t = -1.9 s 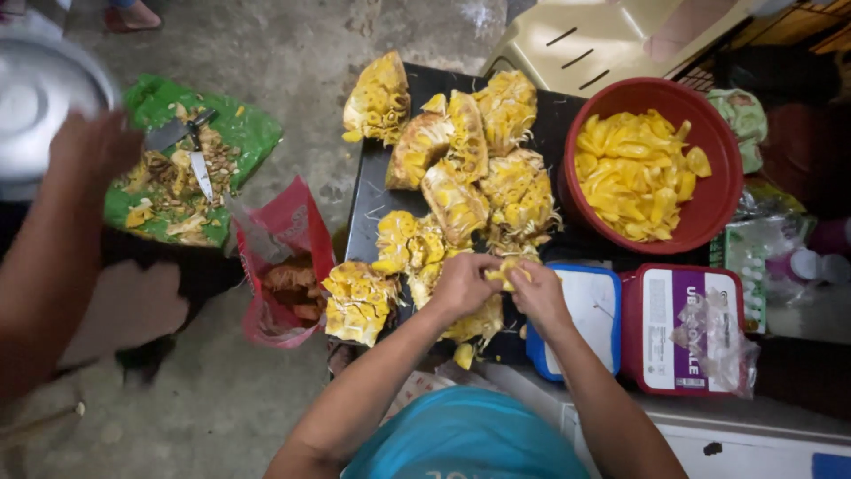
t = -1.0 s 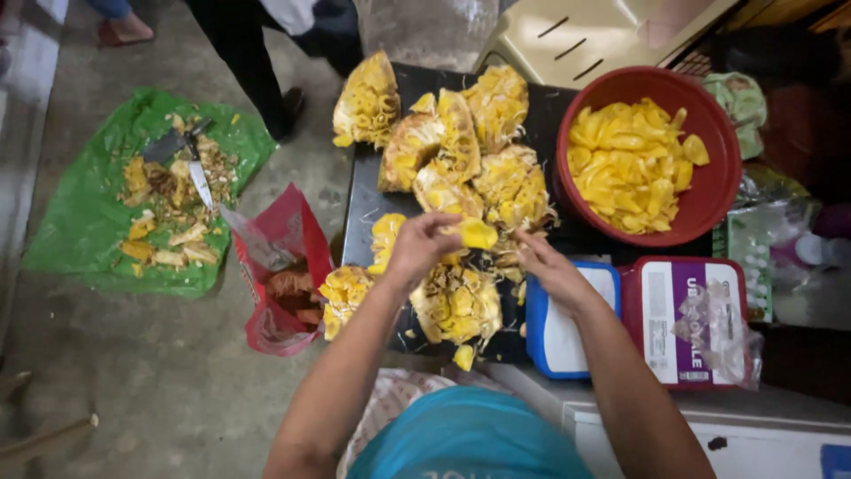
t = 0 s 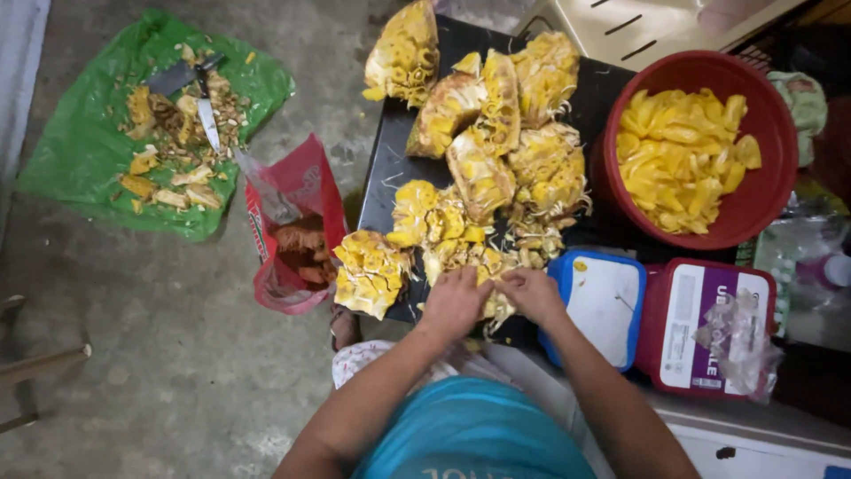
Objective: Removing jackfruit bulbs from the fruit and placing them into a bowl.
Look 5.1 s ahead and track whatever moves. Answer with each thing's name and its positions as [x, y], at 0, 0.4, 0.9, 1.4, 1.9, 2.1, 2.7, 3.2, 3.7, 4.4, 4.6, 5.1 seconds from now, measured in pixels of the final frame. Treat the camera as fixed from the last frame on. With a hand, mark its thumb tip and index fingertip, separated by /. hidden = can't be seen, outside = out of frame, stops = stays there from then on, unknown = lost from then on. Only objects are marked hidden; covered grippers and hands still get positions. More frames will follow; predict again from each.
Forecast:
fibrous jackfruit chunk: [489, 293] [481, 292] [474, 295] [470, 289] [468, 295] [473, 297] [482, 300] [489, 317] stops
yellow jackfruit bulb: hidden hidden hidden hidden hidden hidden hidden [531, 277] [520, 281] [515, 266] stops
left hand: [480, 299]/[488, 285] [477, 295]/[486, 287] [478, 297]/[486, 288] [474, 297]/[485, 289] [470, 298]/[480, 287] [466, 296]/[479, 285] [471, 297]/[482, 283] [515, 278]/[520, 256] [518, 277]/[528, 261] [516, 274]/[520, 257] [518, 274]/[523, 261] [520, 282]/[523, 267]
right hand: [497, 286]/[505, 281] [495, 296]/[500, 288] [503, 300]/[511, 288] [489, 287]/[509, 285] [490, 285]/[507, 275] [498, 283]/[510, 281] [507, 284]/[508, 287] [546, 271]/[529, 261] [540, 263]/[536, 263] [532, 265]/[529, 261] [536, 265]/[530, 266] [535, 273]/[535, 270]

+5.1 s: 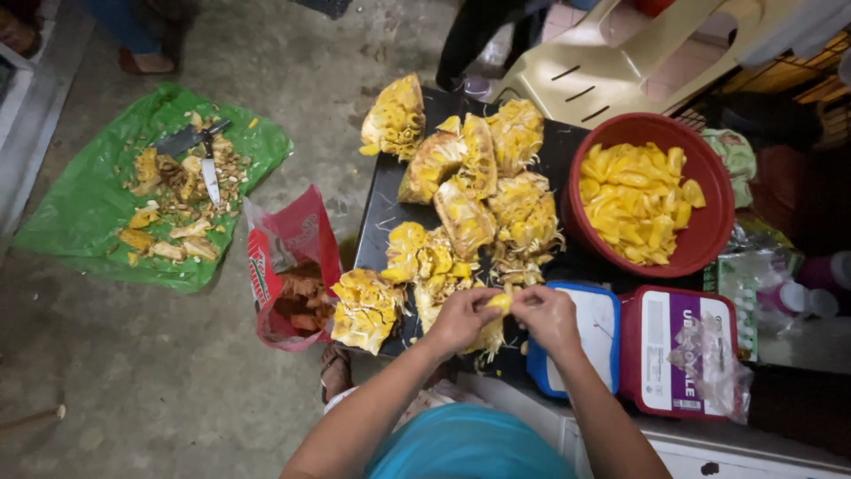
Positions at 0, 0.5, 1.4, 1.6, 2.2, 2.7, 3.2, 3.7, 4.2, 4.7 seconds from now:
yellow jackfruit bulb: [499, 303] [487, 294] [502, 298] [504, 298] [508, 286] [516, 277] [515, 290] [512, 299] [510, 315] [534, 291]
left hand: [502, 311]/[504, 299] [476, 285]/[495, 278] [510, 312]/[510, 290] [506, 311]/[508, 290] [515, 300]/[513, 271] [517, 288]/[518, 268] [495, 295]/[506, 279] [501, 300]/[506, 293] [500, 310]/[511, 301] [533, 275]/[545, 281]
right hand: [515, 304]/[516, 301] [523, 300]/[525, 296] [513, 296]/[513, 293] [520, 288]/[514, 288] [529, 286]/[525, 280] [524, 292]/[533, 277] [543, 288]/[554, 264] [519, 304]/[523, 284] [530, 306]/[527, 304] [561, 297]/[549, 284]

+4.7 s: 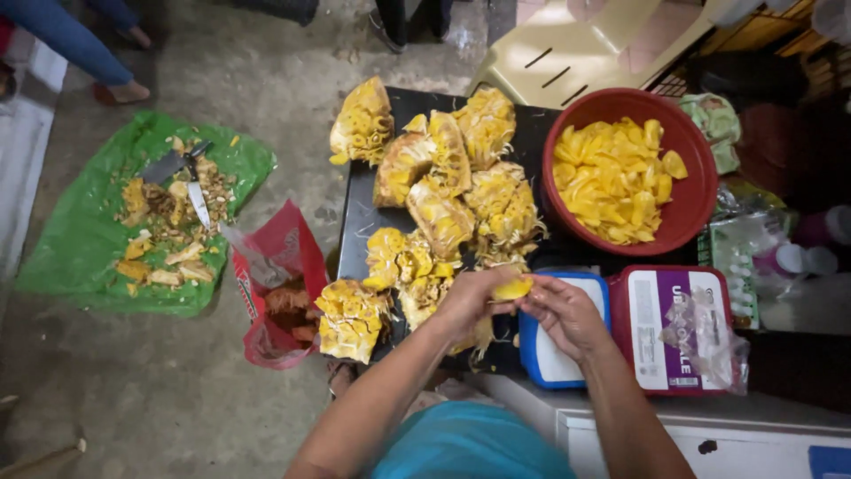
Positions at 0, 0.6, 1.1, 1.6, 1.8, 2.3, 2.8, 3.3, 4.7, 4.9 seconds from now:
fibrous jackfruit chunk: [449, 317] [449, 317] [449, 317] [460, 325] [462, 323] [459, 326] [459, 329] stops
yellow jackfruit bulb: [512, 287] [692, 123] hidden hidden hidden hidden hidden hidden hidden hidden
left hand: [508, 272]/[521, 276] [692, 134]/[695, 95] [511, 242]/[500, 243] [451, 340]/[458, 309] [449, 338]/[457, 310] [445, 335]/[453, 310] [444, 347]/[454, 311] [444, 343]/[454, 308] stops
right hand: [539, 291]/[527, 278] [518, 265]/[515, 255] [479, 281]/[476, 275] [471, 293]/[472, 290] [472, 284]/[479, 285] [492, 281]/[494, 282] [472, 313]/[470, 303] [477, 308]/[476, 304] [471, 305]/[477, 307] [471, 317]/[486, 318]

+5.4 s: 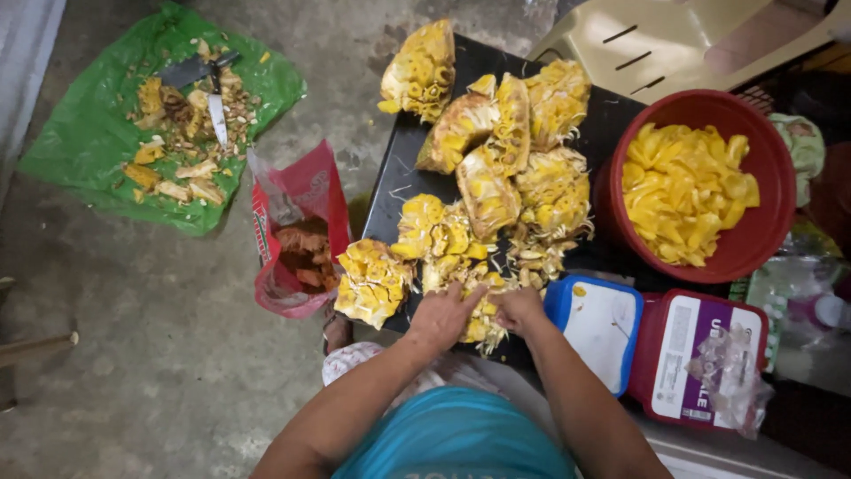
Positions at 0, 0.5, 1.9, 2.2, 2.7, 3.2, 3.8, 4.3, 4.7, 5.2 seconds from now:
fibrous jackfruit chunk: [479, 314] [481, 313] [485, 308] [496, 308] [496, 319] stops
yellow jackfruit bulb: hidden hidden hidden [518, 299] [526, 289] [538, 281] [549, 275] [559, 278] [603, 259] [575, 262]
left hand: [462, 315]/[483, 286] [462, 315]/[482, 285] [467, 307]/[480, 282] [473, 313]/[486, 282] [516, 270]/[519, 276] [535, 279]/[535, 273] [551, 284]/[550, 270] [550, 279]/[556, 263] [529, 265]/[535, 249] [564, 261]/[578, 243]
right hand: [490, 295]/[499, 304] [496, 303]/[498, 304] [507, 303]/[509, 306] [526, 289]/[520, 288] [535, 289]/[529, 275] [542, 298]/[542, 277] [547, 290]/[556, 289] [576, 271]/[565, 270] [610, 263]/[599, 254] [587, 269]/[574, 262]

